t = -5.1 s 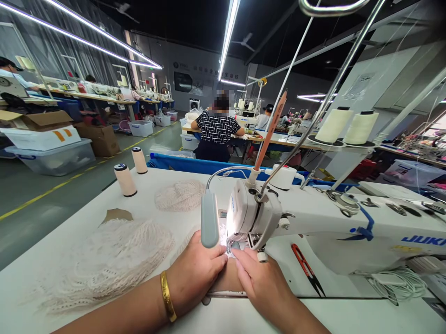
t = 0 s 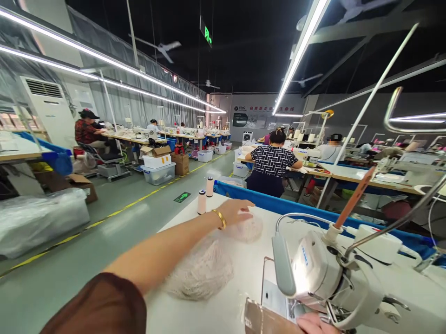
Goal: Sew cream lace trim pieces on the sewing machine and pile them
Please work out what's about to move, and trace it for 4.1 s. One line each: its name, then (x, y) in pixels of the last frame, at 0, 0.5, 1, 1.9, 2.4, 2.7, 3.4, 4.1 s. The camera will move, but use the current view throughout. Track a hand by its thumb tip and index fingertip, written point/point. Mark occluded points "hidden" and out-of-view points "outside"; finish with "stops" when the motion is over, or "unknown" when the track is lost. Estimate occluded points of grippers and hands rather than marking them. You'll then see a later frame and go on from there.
cream lace piece: hidden (217, 271) (232, 294) outside outside outside outside outside

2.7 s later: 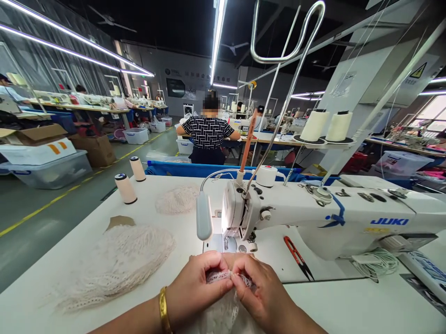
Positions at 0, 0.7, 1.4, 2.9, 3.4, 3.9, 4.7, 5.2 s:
cream lace piece: (223, 308) (229, 294) (230, 284) (229, 255) (229, 254) (228, 259) (230, 252) (228, 252)
left hand: (235, 282)/(220, 284) (223, 258)/(222, 273) (224, 266)/(227, 264) (219, 259)/(222, 258) (226, 267)/(223, 267) (225, 279)/(228, 292) (223, 260)/(226, 269) (221, 271)/(225, 283)
right hand: (234, 278)/(237, 288) (232, 256)/(231, 258) (238, 258)/(225, 255) (241, 254)/(232, 258) (239, 249)/(233, 250) (235, 276)/(237, 288) (234, 261)/(229, 256) (242, 275)/(233, 283)

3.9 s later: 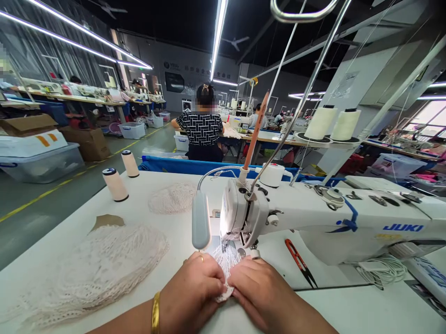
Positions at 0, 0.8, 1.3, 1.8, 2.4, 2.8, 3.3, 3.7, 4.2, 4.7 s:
cream lace piece: (226, 264) (228, 257) (227, 256) (224, 249) (221, 244) (220, 244) (219, 245) (218, 261) (227, 287) (225, 275)
left hand: (223, 288)/(225, 302) (221, 265)/(223, 275) (218, 279)/(223, 292) (219, 269)/(226, 278) (217, 250)/(219, 261) (217, 250)/(222, 256) (217, 249)/(222, 255) (221, 273)/(203, 278) (219, 279)/(221, 285) (214, 263)/(220, 269)
right hand: (233, 285)/(235, 297) (233, 267)/(227, 261) (241, 283)/(231, 291) (241, 276)/(229, 278) (244, 264)/(227, 258) (243, 261)/(225, 248) (242, 257)/(224, 243) (240, 270)/(222, 261) (243, 272)/(236, 284) (248, 269)/(231, 269)

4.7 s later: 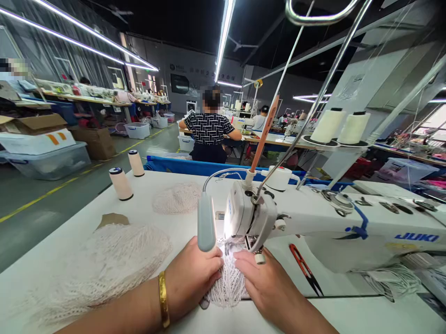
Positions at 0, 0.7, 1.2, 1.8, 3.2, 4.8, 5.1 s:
cream lace piece: (228, 278) (227, 258) (227, 248) (221, 239) (227, 310) (235, 326) (232, 301)
left hand: (218, 266)/(223, 272) (219, 284)/(228, 295) (222, 263)/(226, 271) (216, 260)/(221, 244) (224, 278)/(231, 265) (243, 319)/(240, 323) (231, 296)/(222, 293)
right hand: (251, 274)/(234, 272) (246, 286)/(233, 291) (249, 272)/(231, 267) (250, 269)/(228, 257) (234, 280)/(234, 293) unknown

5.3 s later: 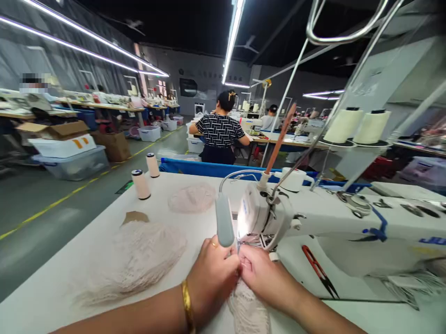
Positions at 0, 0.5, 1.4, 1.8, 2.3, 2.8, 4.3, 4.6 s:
cream lace piece: (246, 304) (245, 298) (253, 290) (252, 287) (253, 268) (252, 263) (247, 260) (245, 258)
left hand: (234, 270)/(235, 273) (242, 265)/(237, 278) (241, 261)/(242, 267) (239, 259)/(244, 265) (236, 263)/(242, 264) (240, 261)/(241, 265) (238, 265)/(242, 273) (238, 256)/(241, 264)
right hand: (244, 261)/(243, 269) (251, 278)/(240, 277) (256, 263)/(243, 259) (257, 273)/(245, 268) (251, 271)/(249, 268) (256, 256)/(249, 263) (247, 281)/(245, 276) (247, 275)/(243, 262)

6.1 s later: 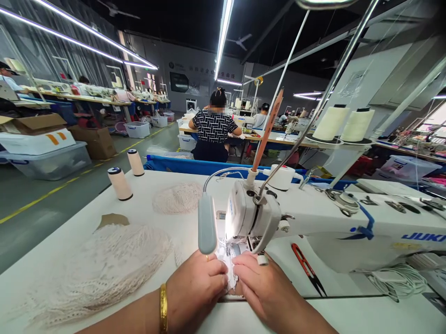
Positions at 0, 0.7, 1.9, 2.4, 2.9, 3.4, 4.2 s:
cream lace piece: (223, 261) (219, 252) hidden hidden (176, 201) stops
cream lace piece: hidden hidden hidden hidden (129, 278) (180, 303) (231, 311)
right hand: (245, 276)/(231, 278) (245, 276)/(229, 276) (240, 267)/(228, 256) (239, 267)/(228, 257) (240, 271)/(229, 258) (239, 270)/(228, 263) (236, 276)/(234, 281)

